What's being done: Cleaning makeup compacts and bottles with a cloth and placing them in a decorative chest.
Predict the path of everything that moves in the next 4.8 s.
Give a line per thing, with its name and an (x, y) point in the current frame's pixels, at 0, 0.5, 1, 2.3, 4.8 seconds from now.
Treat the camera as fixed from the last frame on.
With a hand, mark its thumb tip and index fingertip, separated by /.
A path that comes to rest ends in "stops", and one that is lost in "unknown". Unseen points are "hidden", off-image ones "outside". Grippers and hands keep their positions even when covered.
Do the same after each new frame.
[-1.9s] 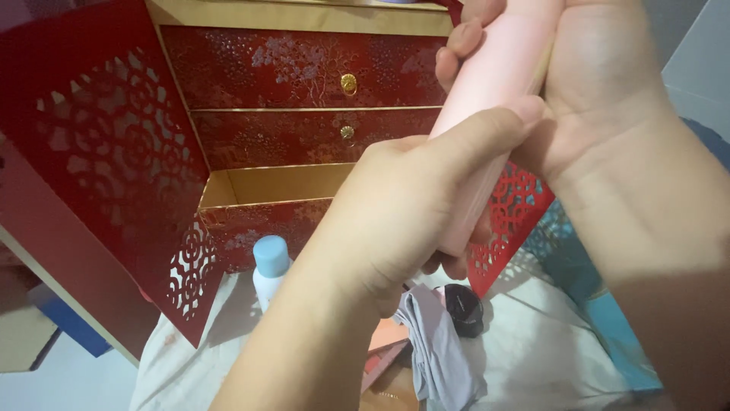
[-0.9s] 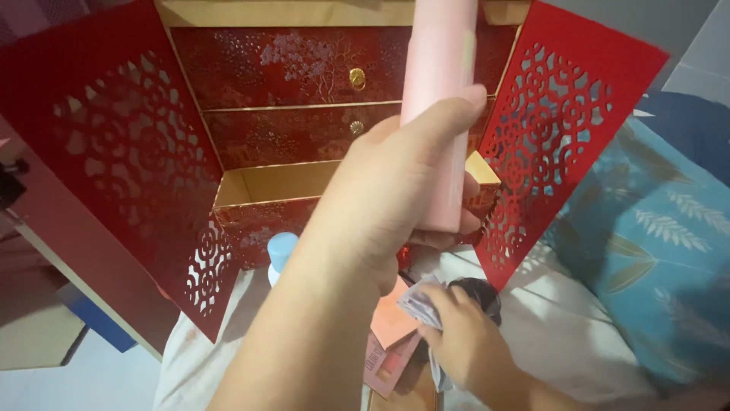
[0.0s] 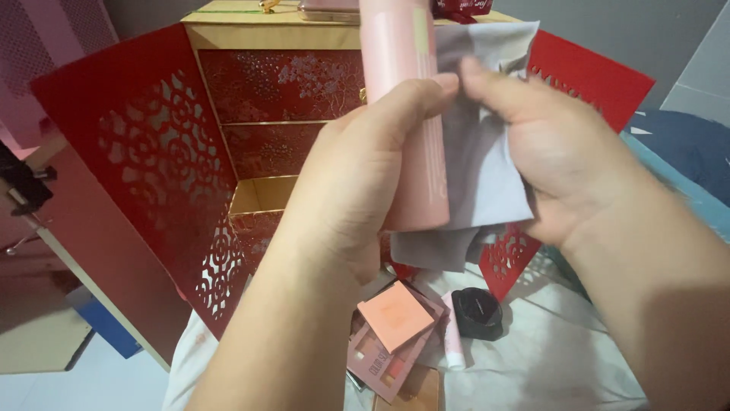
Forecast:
pink bottle with ice cream print: (405, 97) (437, 80) (503, 138) (445, 86) (509, 110)
light grey cloth: (479, 154) (509, 145) (528, 125) (456, 173) (552, 133)
left hand: (443, 89)/(456, 118) (486, 85)/(463, 117) (479, 10)/(498, 127) (479, 133)/(440, 144) (493, 64)/(508, 172)
right hand: (482, 67)/(451, 76) (508, 71)/(475, 72) (531, 2)/(517, 28) outside outside/(486, 17)

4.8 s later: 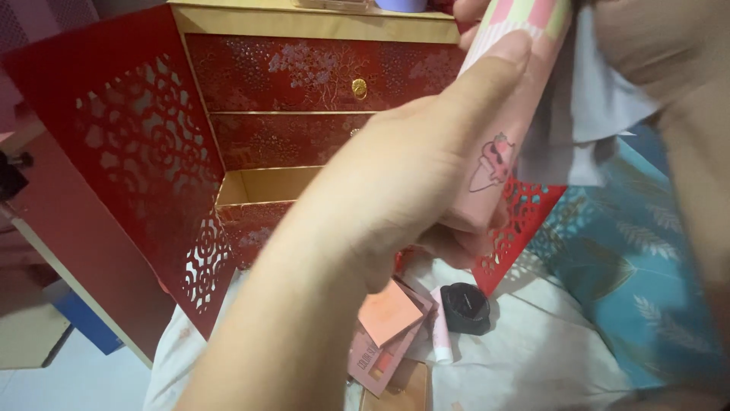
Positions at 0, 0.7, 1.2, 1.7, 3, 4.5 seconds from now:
pink bottle with ice cream print: (519, 97) (489, 100) (484, 96) (485, 90) (445, 113) (586, 123)
light grey cloth: (582, 108) (548, 126) (531, 116) (547, 112) (503, 122) (426, 276)
left hand: (506, 44)/(516, 162) (480, 57)/(480, 186) (467, 46)/(493, 159) (453, 37)/(502, 140) (420, 23)/(422, 50) (594, 172)/(588, 73)
right hand: outside outside outside outside (415, 153)/(411, 133) (495, 132)/(455, 137)

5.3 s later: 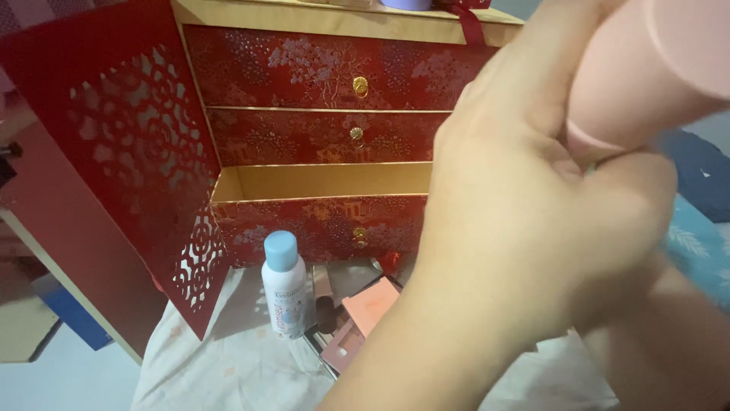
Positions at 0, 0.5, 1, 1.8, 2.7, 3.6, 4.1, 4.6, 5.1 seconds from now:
pink bottle with ice cream print: (622, 97) (600, 93) (527, 107) (333, 134) (356, 134) (358, 149) (331, 141) (336, 156) (338, 155)
light grey cloth: (486, 325) (519, 343) (502, 331) (483, 167) (478, 152) (471, 140) (489, 175) (479, 150) (450, 152)
left hand: (604, 167)/(613, 39) (621, 153)/outside (564, 136)/(518, 64) (305, 82)/(354, 93) (329, 89)/(373, 100) (354, 101)/(373, 117) (356, 91)/(355, 107) (346, 107)/(363, 124) (338, 107)/(364, 127)
right hand: (470, 228)/(448, 228) (478, 201)/(448, 204) (450, 148)/(407, 160) (421, 165)/(426, 169) (415, 161)/(444, 139) (414, 163)/(451, 132) (444, 180)/(437, 168) (417, 178)/(444, 147) (396, 183)/(413, 143)

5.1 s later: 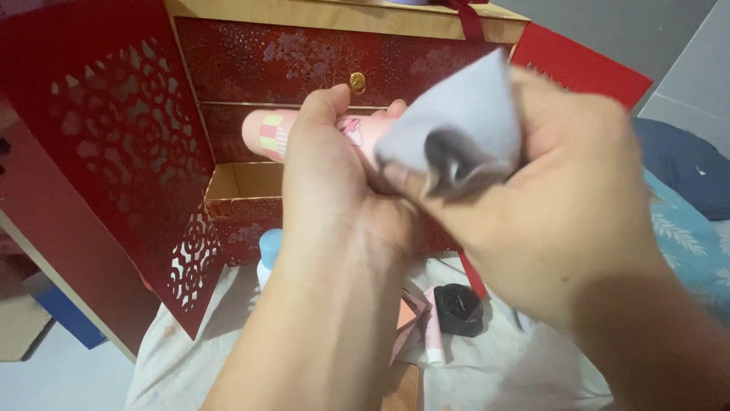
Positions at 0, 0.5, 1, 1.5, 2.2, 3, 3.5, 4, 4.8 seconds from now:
pink bottle with ice cream print: (336, 139) (331, 141) (342, 142) (367, 92) (447, 96) (445, 101) (477, 98) (503, 109) (570, 80)
light grey cloth: (456, 135) (457, 128) (508, 87) (450, 121) (521, 193) (522, 193) (534, 144) (550, 188) (625, 123)
left hand: (337, 89)/(363, 111) (336, 84)/(357, 108) (349, 91)/(360, 114) (315, 82)/(396, 74) (457, 53)/(490, 61) (453, 69)/(477, 73) (455, 60)/(492, 102) (448, 45)/(501, 111) (580, 48)/(546, 151)
right hand: (400, 166)/(417, 125) (414, 159)/(425, 122) (436, 131)/(460, 94) (405, 132)/(408, 72) (503, 52)/(463, 47) (502, 58)/(467, 44) (519, 0)/(476, 12) outside outside

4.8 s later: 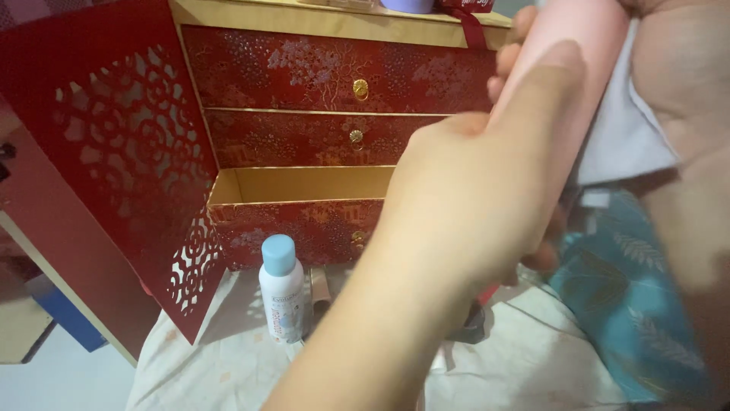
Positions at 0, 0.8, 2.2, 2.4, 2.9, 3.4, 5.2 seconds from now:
pink bottle with ice cream print: (565, 91) (563, 109) (556, 113) (532, 88) (563, 93) (579, 96) (554, 104)
light grey cloth: (622, 131) (614, 154) (605, 158) (594, 140) (617, 145) (630, 148) (615, 162)
left hand: (566, 62)/(543, 159) (538, 53)/(542, 160) (565, 57)/(547, 157) (573, 74)/(493, 131) (539, 61)/(540, 131) (555, 69)/(526, 147) (557, 121)/(517, 165)
right hand: outside/(546, 4) outside/(522, 15) outside/(527, 5) outside/(536, 8) outside/(544, 3) outside/(572, 8) (643, 6)/(585, 31)

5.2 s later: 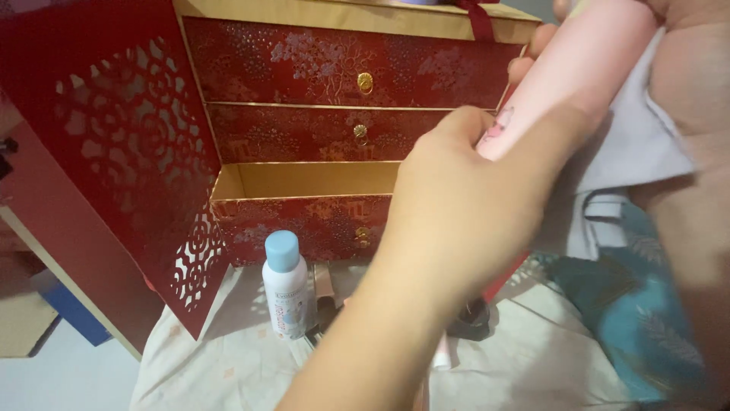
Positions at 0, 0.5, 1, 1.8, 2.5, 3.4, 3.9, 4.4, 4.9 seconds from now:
pink bottle with ice cream print: (565, 86) (466, 93) (470, 109) (581, 59) (597, 64) (583, 51) (578, 31) (592, 34) (606, 59)
light grey cloth: (627, 148) hidden hidden (631, 147) (655, 131) (655, 135) (638, 109) (636, 122) (668, 123)
left hand: (573, 101)/(524, 152) (468, 107)/(454, 153) (449, 75)/(479, 132) (609, 93)/(550, 127) (606, 25)/(593, 100) (602, 145)/(545, 143) (621, 41)/(543, 106) (613, 33)/(547, 100) (602, 6)/(598, 106)

